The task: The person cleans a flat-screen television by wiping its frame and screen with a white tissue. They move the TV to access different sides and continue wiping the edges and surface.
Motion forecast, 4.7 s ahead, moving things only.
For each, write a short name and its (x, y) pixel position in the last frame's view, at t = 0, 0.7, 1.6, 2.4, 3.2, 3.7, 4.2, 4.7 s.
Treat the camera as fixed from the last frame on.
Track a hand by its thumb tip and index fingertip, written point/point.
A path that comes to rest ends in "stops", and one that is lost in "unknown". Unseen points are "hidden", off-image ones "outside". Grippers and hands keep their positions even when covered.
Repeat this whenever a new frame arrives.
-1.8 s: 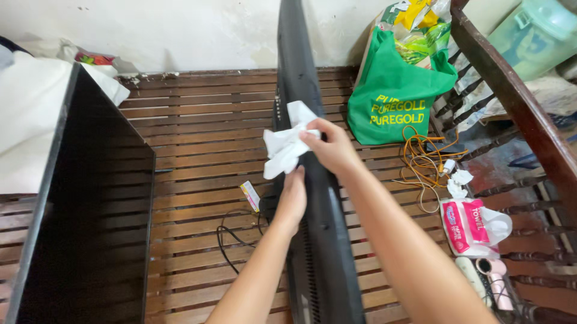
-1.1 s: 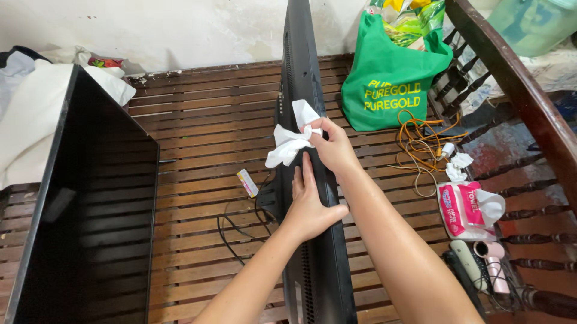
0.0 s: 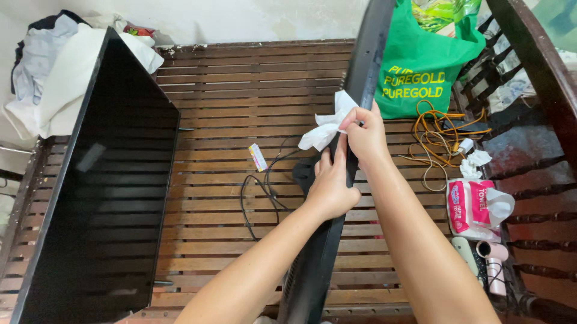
black flat-screen TV with thick back and central stand: (338, 160) (347, 150) (374, 166) (371, 153) stops
white wiping tissue: (329, 123) (333, 113) (363, 105) (273, 190) (256, 187) (370, 146) (470, 242) (494, 188)
small yellow, pink and white packet: (258, 157) (258, 157) (258, 157) (237, 153) (260, 144) (355, 64) (471, 196) (461, 184)
left hand: (351, 193)/(338, 133) (355, 206)/(343, 148) (410, 180)/(373, 133) (255, 168)/(250, 157) (254, 155)/(252, 142) (358, 121)/(355, 80) (543, 209)/(545, 192) (524, 190)/(525, 175)
right hand: (348, 129)/(344, 129) (348, 113)/(344, 115) (382, 94)/(374, 92) (266, 173)/(264, 152) (260, 156)/(258, 158) (362, 88)/(372, 73) (479, 210)/(472, 208) (487, 166)/(480, 161)

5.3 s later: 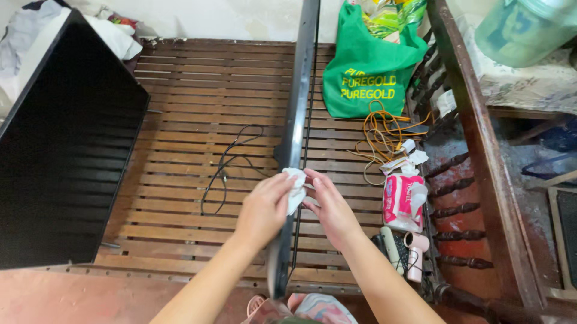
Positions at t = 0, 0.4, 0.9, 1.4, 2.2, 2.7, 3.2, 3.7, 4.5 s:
black flat-screen TV with thick back and central stand: (297, 144) (297, 144) (293, 152) (296, 157) (292, 161) (289, 155) (292, 149) (292, 148) (291, 136)
white wiping tissue: (294, 187) (289, 198) (282, 208) (265, 251) (282, 284) (281, 263) (285, 270) (286, 276) (299, 169)
left hand: (286, 193)/(295, 177) (288, 200)/(286, 184) (288, 225)/(283, 203) (270, 256)/(272, 247) (264, 287)/(278, 271) (267, 264)/(281, 249) (265, 274)/(282, 258) (264, 281)/(282, 265) (289, 178)/(295, 165)
right hand: (317, 179)/(304, 169) (304, 202)/(298, 187) (274, 252)/(291, 209) (277, 266)/(292, 220) (315, 215)/(292, 206) (315, 196)/(295, 192) (282, 176)/(295, 159) (281, 172)/(297, 153) (310, 151)/(302, 144)

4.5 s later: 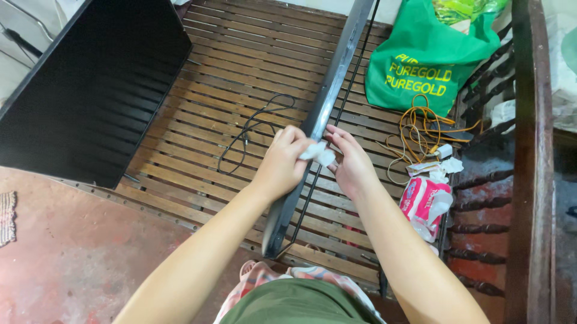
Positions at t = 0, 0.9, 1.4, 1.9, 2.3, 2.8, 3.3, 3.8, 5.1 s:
black flat-screen TV with thick back and central stand: (323, 117) (327, 119) (334, 108) (334, 109) (325, 120) (307, 132) (275, 129) (255, 118) (279, 104)
white wiping tissue: (317, 153) (343, 107) (360, 68) (353, 63) (340, 93) (290, 112) (240, 132) (188, 152) (230, 113)
left hand: (305, 159)/(315, 147) (335, 109)/(343, 102) (353, 71)/(362, 67) (342, 63)/(349, 56) (324, 194)/(300, 135) (280, 199)/(274, 143) (210, 199)/(222, 144) (191, 172)/(195, 134) (216, 91)/(232, 89)
right hand: (336, 137)/(330, 127) (337, 125)/(352, 103) (327, 121)/(343, 105) (333, 118)/(349, 98) (337, 130)/(311, 123) (319, 126)/(301, 126) (270, 134)/(256, 132) (248, 130)/(228, 120) (249, 129)/(235, 120)

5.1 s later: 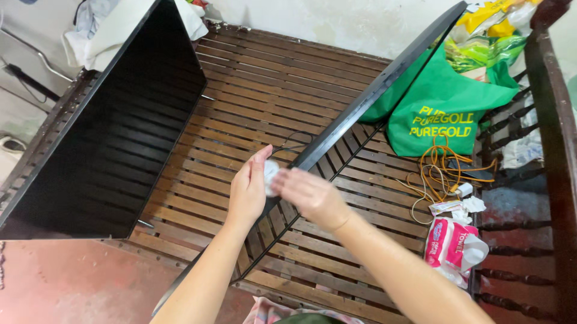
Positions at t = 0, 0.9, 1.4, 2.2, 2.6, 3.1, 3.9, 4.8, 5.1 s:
black flat-screen TV with thick back and central stand: (320, 167) (317, 172) (322, 174) (343, 145) (367, 116) (383, 98) (395, 64) (402, 57) (404, 58)
white wiping tissue: (270, 177) (304, 144) (311, 133) (370, 81) (381, 76) (400, 42) (432, 11) (425, 17) (425, 11)
left hand: (258, 157)/(269, 149) (278, 167)/(278, 155) (282, 168)/(277, 156) (325, 144)/(312, 123) (378, 99)/(370, 83) (410, 61)/(393, 44) (440, 46)/(413, 25) (438, 51)/(413, 26) (437, 50)/(413, 26)
right hand: (291, 193)/(278, 186) (325, 158)/(313, 148) (326, 151)/(318, 144) (381, 91)/(376, 85) (397, 85)/(390, 75) (414, 62)/(406, 47) (440, 22)/(433, 10) (444, 23)/(434, 15) (434, 25)/(429, 15)

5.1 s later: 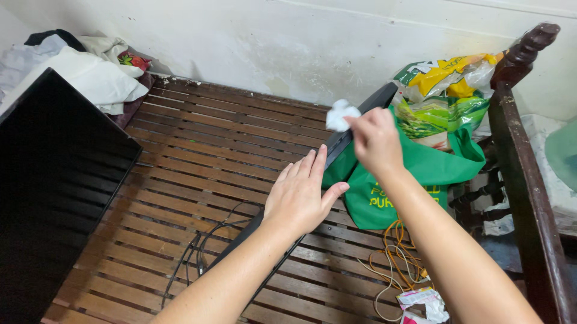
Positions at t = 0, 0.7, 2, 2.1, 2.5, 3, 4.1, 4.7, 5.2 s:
black flat-screen TV with thick back and central stand: (307, 189) (303, 187) outside outside outside outside outside outside outside
white wiping tissue: (341, 115) (384, 77) (228, 299) (216, 301) (205, 313) (206, 315) outside outside outside
left hand: (345, 185)/(319, 144) (345, 185)/(317, 145) outside outside outside outside outside outside outside
right hand: (355, 131)/(346, 121) (395, 88)/(392, 79) (222, 307)/(236, 282) (203, 317)/(222, 286) outside/(221, 309) outside/(218, 310) outside outside outside

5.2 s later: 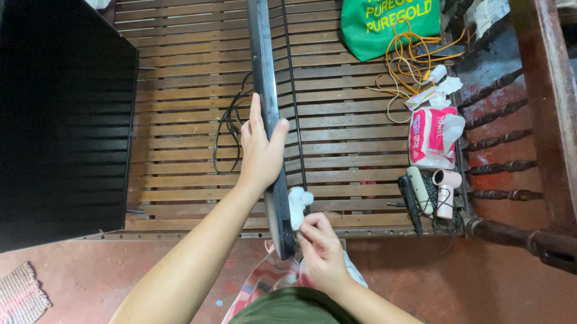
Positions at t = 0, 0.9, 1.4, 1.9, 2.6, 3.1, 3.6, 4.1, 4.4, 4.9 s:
black flat-screen TV with thick back and central stand: (273, 117) (276, 117) (273, 107) (269, 102) (267, 93) (265, 84) (264, 80) (263, 66) (260, 66) (258, 59)
white wiping tissue: (298, 204) (295, 186) (288, 143) (282, 112) (285, 108) (282, 86) (273, 51) (275, 78) (275, 64) (273, 58)
left hand: (284, 127)/(251, 96) (260, 116)/(253, 101) (257, 116)/(248, 98) (254, 114)/(248, 97) (250, 113)/(247, 96) (252, 114)/(248, 97) (252, 109)/(246, 94) (249, 73)/(241, 62) (252, 48)/(239, 31) (246, 21)/(230, 17)
right hand: (298, 235)/(294, 227) (300, 213)/(298, 206) (286, 159)/(285, 151) (279, 130)/(279, 124) (282, 124)/(282, 117) (278, 100)/(277, 93) (271, 78)/(269, 68) (275, 104)/(272, 94) (275, 82)/(277, 80) (270, 74)/(270, 69)

